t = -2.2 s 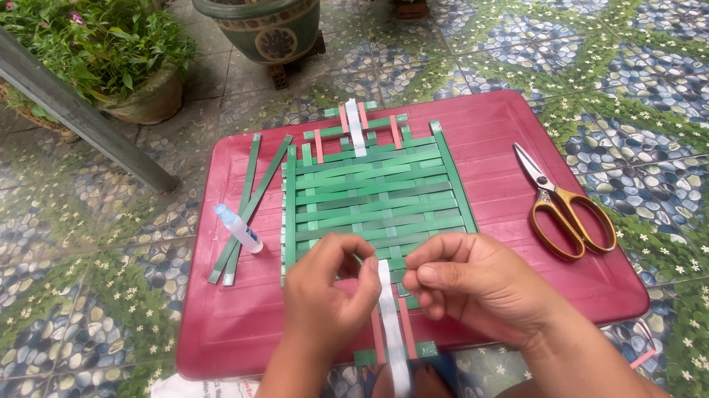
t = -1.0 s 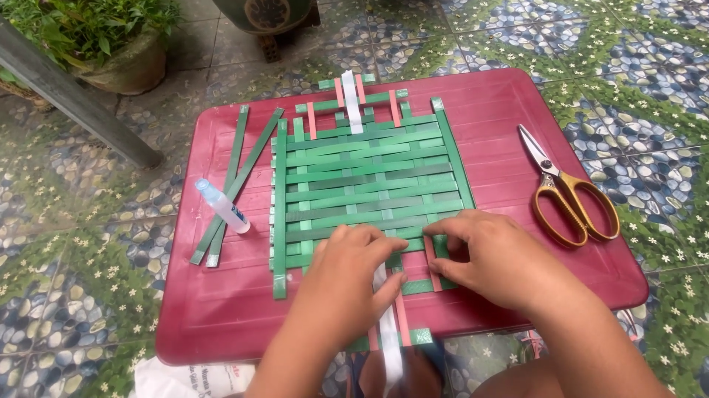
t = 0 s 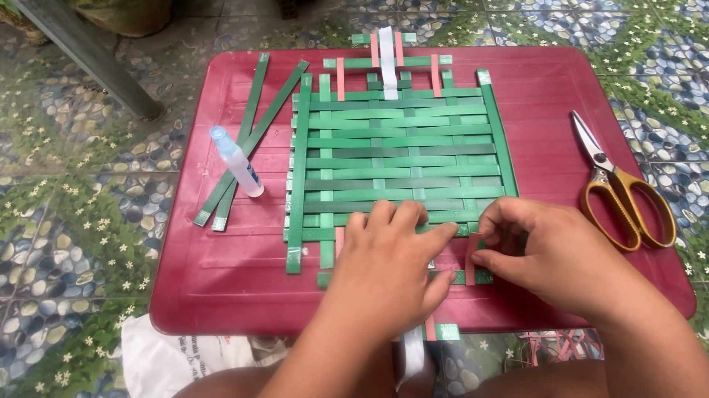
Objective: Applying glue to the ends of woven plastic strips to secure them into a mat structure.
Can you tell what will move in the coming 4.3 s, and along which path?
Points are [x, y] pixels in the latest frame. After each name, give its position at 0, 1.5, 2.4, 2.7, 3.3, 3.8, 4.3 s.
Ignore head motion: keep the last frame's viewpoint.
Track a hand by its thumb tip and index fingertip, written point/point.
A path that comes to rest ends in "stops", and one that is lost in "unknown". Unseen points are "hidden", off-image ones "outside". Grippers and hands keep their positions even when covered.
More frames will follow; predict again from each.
left hand: [453, 274]/[450, 227] [457, 277]/[446, 232] [465, 278]/[458, 228] [463, 280]/[439, 246] [462, 278]/[447, 237] [458, 280]/[456, 226] [452, 263]/[444, 219]

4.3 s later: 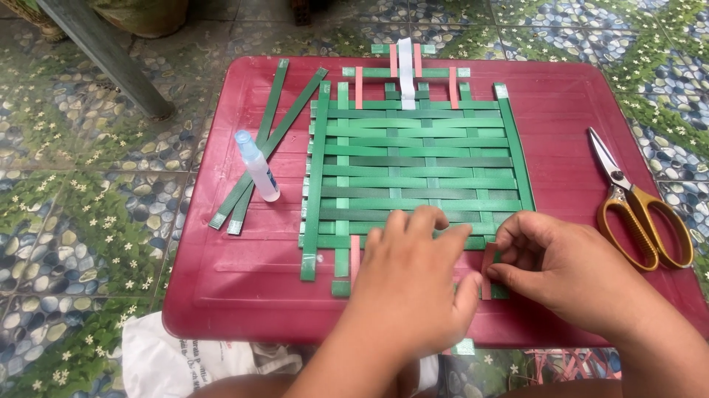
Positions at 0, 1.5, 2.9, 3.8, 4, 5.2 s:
left hand: [473, 277]/[464, 231] [437, 214]/[474, 211] [470, 223]/[440, 250] [423, 186]/[409, 222] [407, 179]/[416, 216] [385, 179]/[406, 207]
right hand: [493, 271]/[497, 261] [504, 228]/[497, 203] [490, 253]/[491, 245] outside outside outside

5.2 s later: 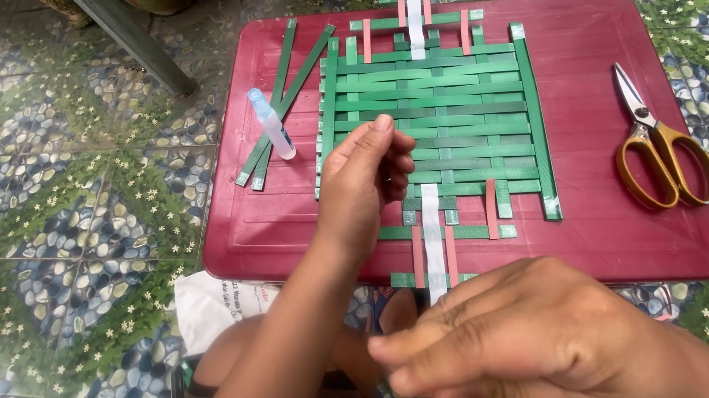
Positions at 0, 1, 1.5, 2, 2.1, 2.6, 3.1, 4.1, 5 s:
left hand: [384, 120]/[407, 147] [383, 124]/[408, 147] [384, 125]/[408, 147] [385, 126]/[409, 148] [386, 126]/[408, 148] [391, 128]/[410, 150] [410, 140]/[422, 150] [421, 144]/[430, 154] [425, 144]/[435, 152]
right hand: outside/[395, 376] outside/[455, 394] outside/[472, 392] outside/[462, 392] outside/[482, 393] outside/[455, 381] [567, 286]/[614, 307] [566, 150]/[542, 145] [605, 110]/[594, 162]

